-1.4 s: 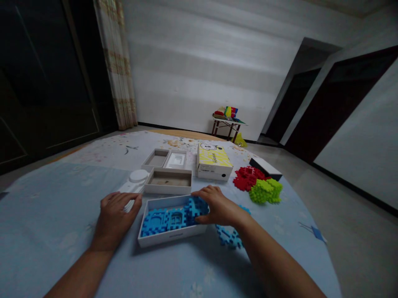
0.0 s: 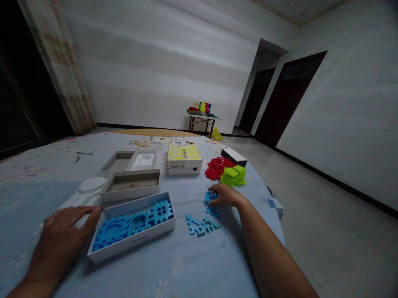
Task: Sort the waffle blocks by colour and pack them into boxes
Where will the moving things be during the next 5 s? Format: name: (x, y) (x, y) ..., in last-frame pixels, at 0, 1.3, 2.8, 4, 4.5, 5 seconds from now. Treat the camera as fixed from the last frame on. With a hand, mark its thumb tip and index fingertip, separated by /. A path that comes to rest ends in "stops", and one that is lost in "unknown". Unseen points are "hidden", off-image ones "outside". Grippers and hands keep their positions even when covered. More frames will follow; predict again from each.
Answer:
bunch of blue waffle blocks: (211, 199) (196, 212) (193, 222) (211, 205) stops
right hand: (211, 205)/(208, 191) (197, 222)/(191, 201) (194, 239)/(189, 217) (211, 215)/(208, 199) (210, 204)/(216, 199) (213, 215)/(206, 203)

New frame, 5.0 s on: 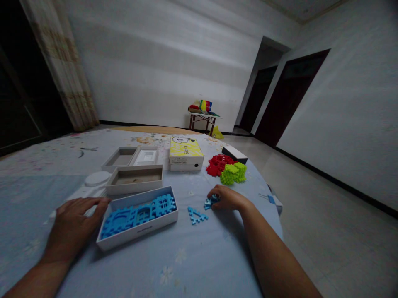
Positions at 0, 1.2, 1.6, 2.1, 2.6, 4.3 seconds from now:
blue triangular waffle block: (197, 216) hidden (192, 231) hidden hidden hidden
bunch of blue waffle blocks: (211, 201) (196, 211) (193, 217) (204, 197) (202, 198) (199, 202)
right hand: (214, 209)/(207, 198) (196, 227)/(189, 211) (200, 228)/(184, 222) (209, 196)/(207, 187) (204, 205)/(204, 186) (205, 205)/(200, 197)

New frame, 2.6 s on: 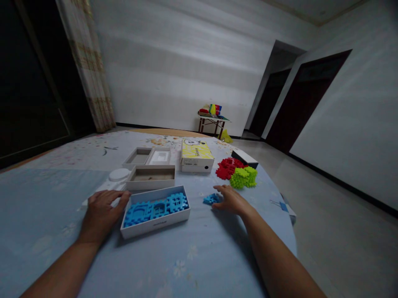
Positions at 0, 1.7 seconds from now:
right hand: (214, 206)/(214, 188) (215, 205)/(211, 197)

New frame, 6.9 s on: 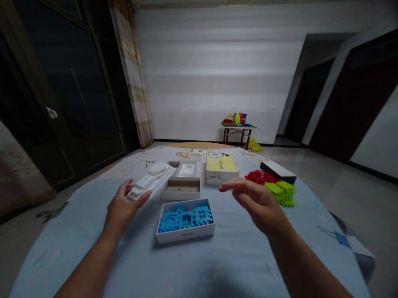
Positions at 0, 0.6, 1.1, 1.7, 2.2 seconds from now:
white moulded plastic insert tray: (164, 201) (185, 210) (185, 214) stops
right hand: (233, 192)/(223, 188) (219, 207)/(215, 202) (214, 211)/(210, 206) (211, 214)/(207, 204) (210, 216)/(207, 204)

